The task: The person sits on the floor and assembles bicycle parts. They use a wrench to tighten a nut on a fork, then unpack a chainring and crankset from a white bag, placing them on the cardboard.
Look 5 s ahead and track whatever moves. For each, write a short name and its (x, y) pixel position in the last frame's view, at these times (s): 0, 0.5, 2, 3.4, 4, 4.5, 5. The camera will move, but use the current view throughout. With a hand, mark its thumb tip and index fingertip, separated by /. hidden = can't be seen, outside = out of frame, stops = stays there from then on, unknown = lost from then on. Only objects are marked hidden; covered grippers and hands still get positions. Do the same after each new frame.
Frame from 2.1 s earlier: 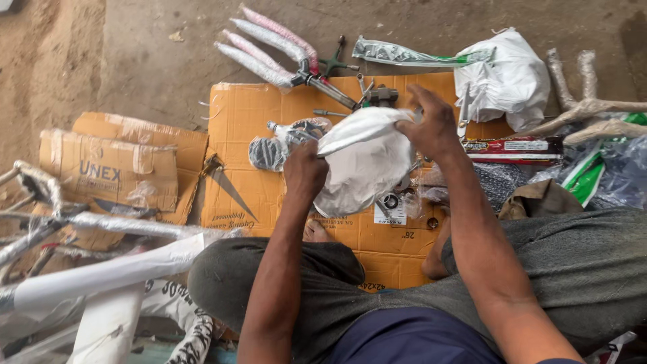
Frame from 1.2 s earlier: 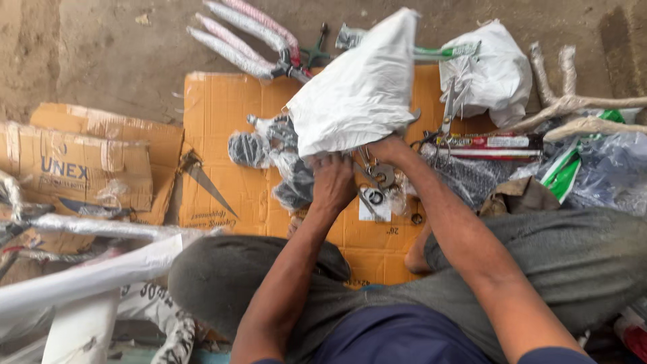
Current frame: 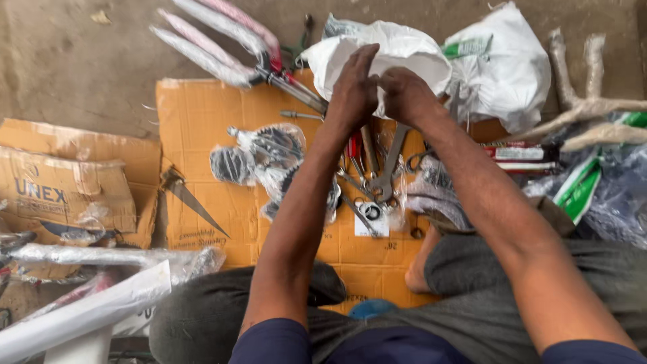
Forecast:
white woven sack: (379, 63) (388, 84) stops
black chainring crankset: (329, 200) (329, 200) (354, 259) (354, 272) (342, 219) (361, 184) (363, 189)
clear plastic bag: (331, 200) (331, 200) (363, 244) (367, 251) (337, 191) (337, 176) (361, 186)
left hand: (369, 81)/(370, 48) (323, 163)/(319, 146) (384, 204)/(374, 187) (406, 231)/(388, 225) (363, 192)/(352, 170) (257, 139)/(279, 137) (306, 148)/(304, 152)
right hand: (394, 94)/(379, 85) (334, 173)/(349, 162) (401, 187)/(409, 185) (440, 171)/(435, 170) (399, 204)/(395, 181) (408, 171)/(397, 174) (391, 173)/(402, 195)

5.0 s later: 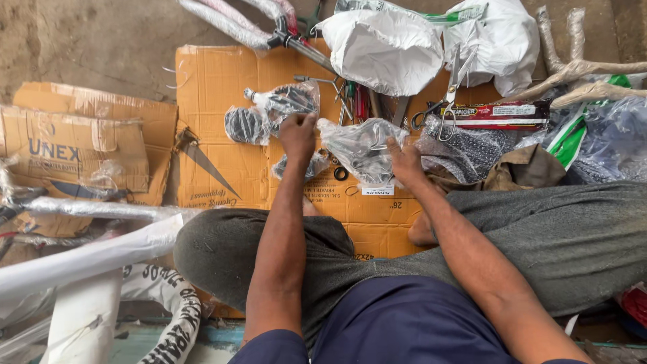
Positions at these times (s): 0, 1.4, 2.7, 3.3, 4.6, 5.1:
white woven sack: (384, 49) (384, 49) (372, 41) (384, 31) stops
black chainring crankset: (364, 152) hidden (384, 128) stops
black chainring crankset: (293, 103) (293, 103) (292, 110) (302, 98) (393, 172) (376, 179)
clear plastic bag: (362, 149) (408, 136) hidden hidden hidden hidden
clear plastic bag: (289, 101) (289, 101) (289, 107) (294, 93) (391, 158) (375, 179)
left hand: (313, 113)/(310, 119) (406, 143)/(407, 139) (283, 111)/(265, 118) (286, 101)/(287, 105) (378, 122)/(389, 126) (395, 151)/(387, 145)
right hand: (388, 140)/(399, 163) (411, 128)/(425, 101) (393, 68)/(400, 61) (408, 87)/(408, 86) (390, 103)/(387, 104) (380, 133)/(393, 147)

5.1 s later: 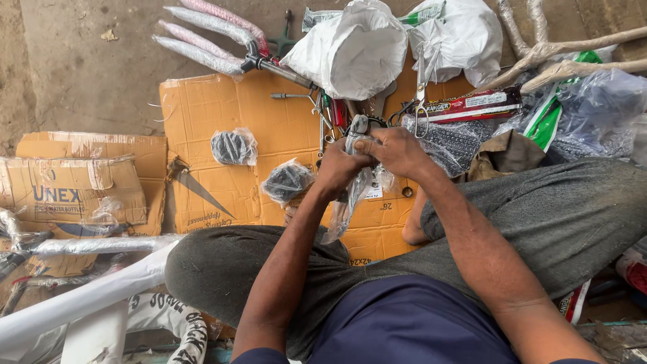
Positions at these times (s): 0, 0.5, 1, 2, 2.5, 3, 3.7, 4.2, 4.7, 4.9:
black chainring crankset: (349, 192) (332, 186) (338, 193) (350, 204) (339, 206) (344, 184) (353, 144) (345, 156) (331, 184) (325, 195)
clear plastic bag: (349, 192) (343, 156) (344, 155) (350, 196) (384, 170) (317, 138) (345, 127) (344, 146) (359, 174) (372, 172)
left hand: (374, 160)/(366, 155) (353, 157)/(347, 137) (352, 144)/(341, 144) (362, 156)/(353, 163) (357, 173)/(354, 172) (305, 115)/(334, 117) (323, 143)/(330, 154) (324, 145)/(308, 144) (357, 154)/(345, 120) (369, 151)/(367, 142)
right hand: (357, 145)/(373, 156) (370, 146)/(380, 167) (379, 118)/(383, 108) (369, 132)/(365, 119) (416, 109)/(418, 104) (349, 144)/(336, 135) (363, 127)/(363, 132) (364, 141)/(367, 145) (373, 149)/(364, 149) (360, 121)/(357, 110)

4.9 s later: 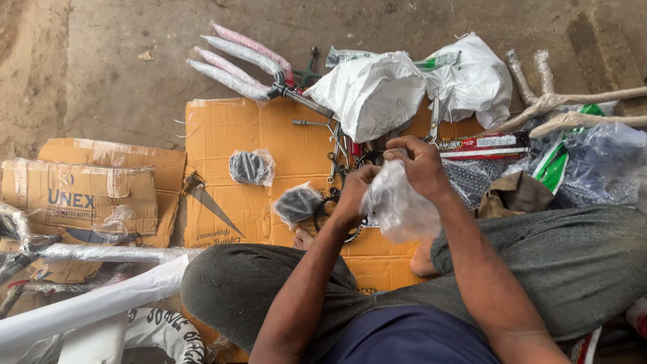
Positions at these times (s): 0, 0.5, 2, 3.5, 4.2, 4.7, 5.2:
black chainring crankset: (370, 162) (370, 162) (370, 162) (378, 169) (251, 186) (256, 219) (256, 219)
black chainring crankset: (337, 218) (337, 218) (337, 218) (351, 231) (257, 241) (260, 257) (260, 257)
clear plastic bag: (399, 202) (391, 178) hidden hidden hidden hidden hidden
plastic-wrapped pedals: (251, 167) (251, 167) (251, 167) (251, 167) (251, 167) (253, 168) (269, 169)
plastic-wrapped pedals: (297, 204) (297, 204) (297, 204) (297, 204) (297, 204) (294, 211) (333, 196)
left hand: (391, 182)/(389, 173) (370, 156)/(359, 152) (309, 171)/(306, 174) (361, 194)/(350, 192) (253, 199)/(244, 201) (268, 180)/(245, 190) (267, 179)/(236, 188)
right hand: (387, 153)/(384, 143) (408, 147)/(398, 147) (404, 166)/(406, 160) (377, 203)/(386, 196) (272, 214)/(275, 209) (303, 225)/(285, 199) (329, 205)/(341, 184)

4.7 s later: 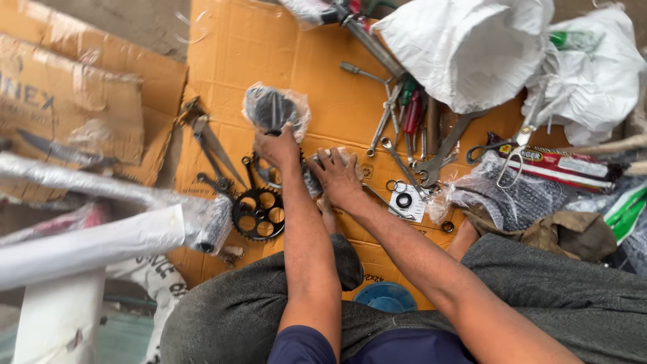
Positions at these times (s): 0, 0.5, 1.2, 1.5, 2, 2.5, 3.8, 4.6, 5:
white woven sack: (470, 49) (470, 49) (470, 49) (470, 49) (470, 49) (470, 49) (538, 56) (554, 77) (554, 77)
tied white woven sack: (591, 73) (591, 73) (591, 73) (591, 73) (591, 73) (591, 73) (591, 73) outside outside
plastic-wrapped pedals: (275, 109) (290, 107) (360, 113) (510, 94) outside outside stops
plastic-wrapped pedals: (318, 177) (379, 176) (445, 187) (561, 174) outside outside stops
large metal scissors: (524, 136) (524, 136) (524, 136) (524, 136) (524, 136) (524, 136) (525, 182) (502, 181) (502, 181)
left hand: (290, 125)/(257, 129) (285, 117)/(243, 120) (361, 121)/(349, 120) (504, 125)/(496, 121) outside (613, 183)/(600, 177) (465, 105)/(447, 100) (492, 153)/(487, 149) (492, 149)/(480, 127)
right hand: (325, 193)/(308, 157) (367, 187)/(383, 155) (441, 189)/(428, 157) (574, 175)/(545, 137) outside outside (533, 149)/(526, 147) outside outside

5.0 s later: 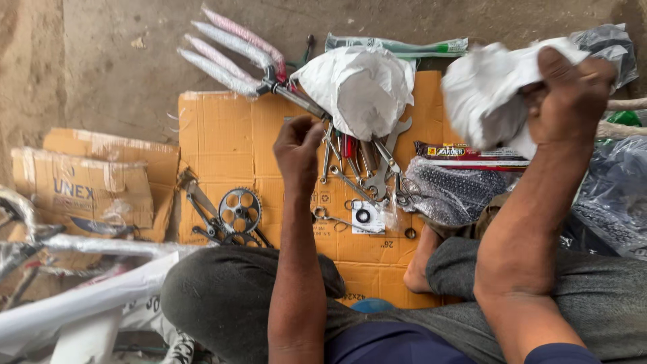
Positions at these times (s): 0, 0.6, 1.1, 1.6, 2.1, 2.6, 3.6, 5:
tied white woven sack: (500, 96) (305, 166) (291, 161) (293, 155) (296, 151) stops
large metal scissors: (394, 170) (394, 170) (394, 170) (387, 153) (369, 172) (339, 223) (336, 205) (343, 200)
left hand: (324, 127)/(316, 118) (319, 172)/(299, 159) (300, 152)/(327, 163) (333, 151)/(342, 156) (342, 155)/(343, 156) (347, 160)/(344, 165) (338, 164)/(335, 168) (341, 156)/(340, 166)
right hand: (550, 54)/(566, 81) (343, 143)/(348, 150) (403, 159)/(406, 149) (398, 176)/(399, 159) (387, 179)/(387, 167) (359, 229)/(360, 215) (345, 223)/(354, 195) (353, 211)/(356, 186)

